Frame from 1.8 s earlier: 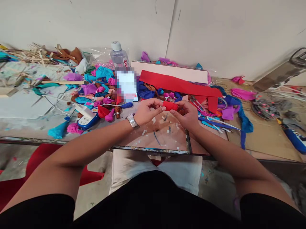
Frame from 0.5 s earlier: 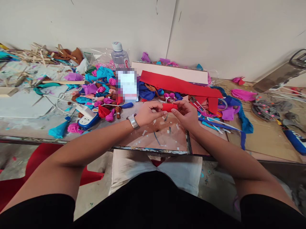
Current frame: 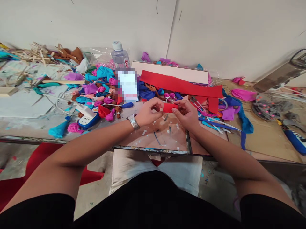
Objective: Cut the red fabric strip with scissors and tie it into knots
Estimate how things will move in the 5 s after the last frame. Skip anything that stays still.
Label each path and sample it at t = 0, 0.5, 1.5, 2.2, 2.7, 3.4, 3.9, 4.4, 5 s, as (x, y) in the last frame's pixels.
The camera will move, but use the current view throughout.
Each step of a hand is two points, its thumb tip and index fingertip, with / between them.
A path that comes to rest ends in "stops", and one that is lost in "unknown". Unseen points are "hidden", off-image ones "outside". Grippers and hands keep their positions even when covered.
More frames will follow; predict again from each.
small red fabric piece: (169, 108) (167, 111) (167, 116) (167, 111) (168, 113) (170, 110) stops
left hand: (165, 113)/(161, 109) (166, 117)/(170, 108) (168, 123)/(163, 123) (170, 118)/(168, 119) (169, 121)/(163, 124) (169, 118)/(167, 119) stops
right hand: (172, 109)/(174, 104) (167, 114)/(170, 105) (166, 117)/(167, 111) (166, 117)/(166, 113) (164, 119)/(166, 116) (167, 115)/(167, 113) stops

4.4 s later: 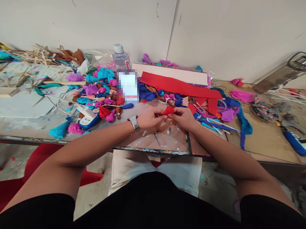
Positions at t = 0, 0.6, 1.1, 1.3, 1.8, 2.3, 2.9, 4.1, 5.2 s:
small red fabric piece: (169, 111) (168, 110) (167, 109) (167, 109) (165, 105) (166, 107) (167, 108) (167, 109) (168, 113)
left hand: (168, 117)/(165, 120) (169, 117)/(165, 118) (168, 115)/(164, 118) (169, 115)/(165, 117) (168, 111)/(166, 113) (168, 113)/(167, 115) (169, 114)/(166, 116) (169, 116)/(167, 118) (166, 119)/(160, 120)
right hand: (167, 115)/(168, 115) (167, 115)/(167, 115) (166, 115)/(168, 116) (167, 115)/(169, 116) (169, 114)/(167, 112) (169, 114)/(167, 114) (170, 115)/(172, 109) (168, 114)/(172, 106) (166, 118)/(167, 107)

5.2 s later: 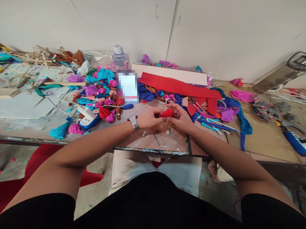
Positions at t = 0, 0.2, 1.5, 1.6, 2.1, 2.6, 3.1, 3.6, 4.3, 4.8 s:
small red fabric piece: (167, 113) (167, 116) (167, 117) (168, 117) (167, 118) stops
left hand: (165, 120)/(160, 121) (165, 122)/(158, 123) (167, 115)/(165, 116) (168, 115)/(165, 116) (167, 116)/(164, 117) (168, 115)/(165, 117) (168, 115)/(166, 116) (167, 114)/(165, 115) (167, 117)/(166, 119) (168, 119)/(166, 120)
right hand: (165, 119)/(166, 108) (164, 121)/(163, 113) (165, 116)/(168, 117) (166, 115)/(168, 115) (167, 114)/(170, 113) (167, 115)/(169, 115) stops

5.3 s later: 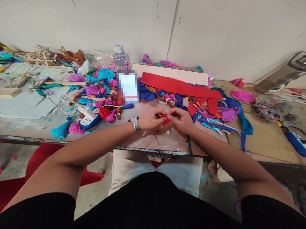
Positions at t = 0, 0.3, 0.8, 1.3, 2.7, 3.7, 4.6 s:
small red fabric piece: (165, 119) (164, 118) (164, 115) (162, 113) (163, 116) (163, 114) (161, 113)
right hand: (167, 116)/(169, 117) (167, 116)/(169, 117) (167, 115)/(170, 115) (167, 115)/(169, 116) (166, 117)/(166, 115) stops

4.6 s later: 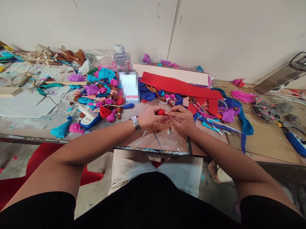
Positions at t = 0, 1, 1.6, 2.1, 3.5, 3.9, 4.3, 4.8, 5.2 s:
small red fabric piece: (162, 113) (163, 115) (165, 117) (166, 117) (169, 117) (168, 116) stops

